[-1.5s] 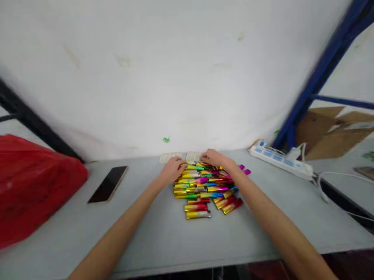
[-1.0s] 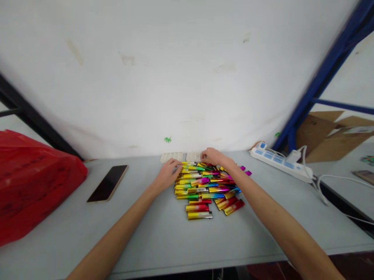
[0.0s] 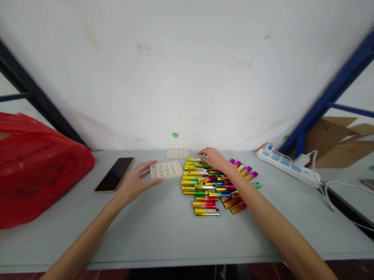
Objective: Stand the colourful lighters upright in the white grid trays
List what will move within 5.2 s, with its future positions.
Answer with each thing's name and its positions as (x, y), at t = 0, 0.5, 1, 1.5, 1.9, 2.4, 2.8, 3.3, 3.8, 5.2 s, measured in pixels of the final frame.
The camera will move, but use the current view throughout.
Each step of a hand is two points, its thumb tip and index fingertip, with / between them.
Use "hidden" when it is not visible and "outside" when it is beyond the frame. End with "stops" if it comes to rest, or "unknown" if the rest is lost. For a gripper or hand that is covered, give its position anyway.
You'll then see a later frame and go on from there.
white grid tray: (166, 170) (162, 193) (168, 176) (179, 174) (187, 177) stops
gold and silver lighter: (193, 160) (193, 154) (207, 154) (205, 160) (199, 165) (198, 166) (195, 166) (177, 166) (176, 166) (173, 166)
gold and silver lighter: hidden hidden hidden hidden (191, 187) (191, 187) (191, 187) (191, 187) (191, 187) (198, 171)
left hand: (162, 179)/(158, 163) (151, 207)/(152, 180) (162, 186)/(162, 166) (174, 183)/(175, 164) (181, 185)/(180, 167) (178, 186)/(176, 170) stops
right hand: (200, 157)/(198, 156) (198, 155)/(198, 153) (205, 148)/(204, 148) (200, 158)/(208, 168) (191, 163)/(202, 173) (192, 166)/(201, 175) (189, 166)/(197, 173) (175, 166)/(180, 169) (174, 166)/(178, 167) (196, 165)/(197, 165)

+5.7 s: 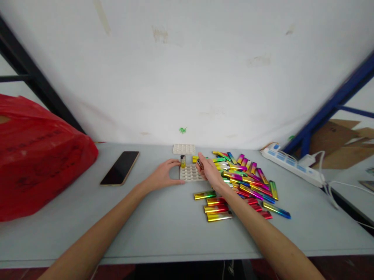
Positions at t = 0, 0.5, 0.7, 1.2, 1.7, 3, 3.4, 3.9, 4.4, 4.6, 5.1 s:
gold and silver lighter: (200, 166) (199, 165) (197, 165) (185, 164) stops
gold and green lighter: (205, 195) (205, 195) (205, 195) (205, 195) (205, 195) (201, 164) (199, 167) (197, 165) (187, 167) (186, 167) (183, 167)
right hand: (197, 153)/(200, 170) (197, 156)/(196, 171) (195, 156)/(190, 166) (186, 161)/(186, 161) (186, 170)/(188, 167) (199, 154)/(198, 160) (190, 164)/(198, 177) (190, 164)/(193, 170) (184, 168)/(187, 169) (183, 169)/(187, 168) (214, 199)/(212, 194)

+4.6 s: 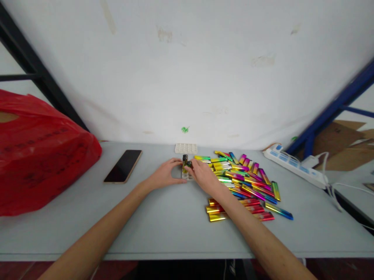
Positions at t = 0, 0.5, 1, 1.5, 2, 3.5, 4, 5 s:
gold and red lighter: hidden hidden (245, 207) (252, 207) (254, 203) (231, 168) (199, 162) (196, 167)
right hand: (184, 168)/(189, 167) (216, 198)/(214, 193) (247, 219)/(241, 204) (244, 208)/(247, 205) (253, 213)/(250, 211) (229, 166)/(227, 166) (198, 153)/(196, 166) (191, 163)/(197, 169)

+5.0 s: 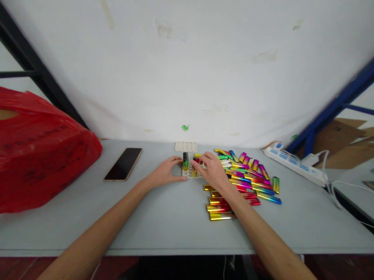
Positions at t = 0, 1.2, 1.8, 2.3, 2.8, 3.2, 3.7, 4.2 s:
gold and red lighter: (197, 165) (185, 166) stops
gold and magenta lighter: (255, 165) (255, 165) (256, 165) (240, 147) (213, 164) (211, 164) (193, 167) (186, 169)
right hand: (192, 161)/(197, 166) (256, 156)/(259, 157) (254, 160)/(256, 163) (234, 143)/(230, 146) (204, 161)/(211, 173) (203, 161)/(207, 170) (189, 167)/(194, 171) (182, 173)/(188, 171)

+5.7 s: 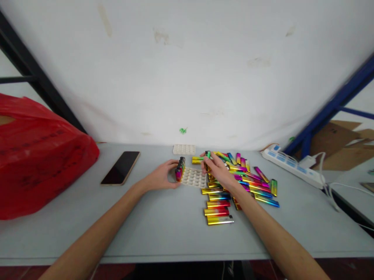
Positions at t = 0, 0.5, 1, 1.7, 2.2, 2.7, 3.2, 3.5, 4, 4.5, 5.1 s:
gold and green lighter: (208, 161) (211, 162) (197, 160) (187, 164) stops
gold and silver lighter: (199, 163) (199, 163) (199, 163) (199, 163) (199, 163) (200, 163) (211, 160) (209, 159) (209, 164) (207, 163) (188, 167)
right hand: (204, 158)/(202, 158) (203, 159)/(209, 171) (197, 162)/(198, 169) (187, 165)/(190, 166) (202, 162)/(200, 159) (203, 164)/(204, 162) (211, 155)/(213, 161) (205, 159)/(205, 162) (203, 163)/(209, 173) (199, 163)/(205, 172) (188, 167)/(191, 170)

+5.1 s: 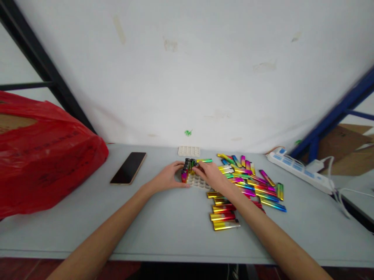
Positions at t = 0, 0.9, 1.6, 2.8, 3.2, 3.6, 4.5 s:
gold and green lighter: (226, 157) (225, 156) (212, 163) (207, 168) (197, 170) (192, 170) (192, 172)
right hand: (193, 169)/(196, 171) (227, 160)/(227, 158) (212, 161)/(211, 156) (200, 167)/(201, 174) (198, 167)/(200, 173) (191, 172)/(194, 173) (226, 153)/(227, 152)

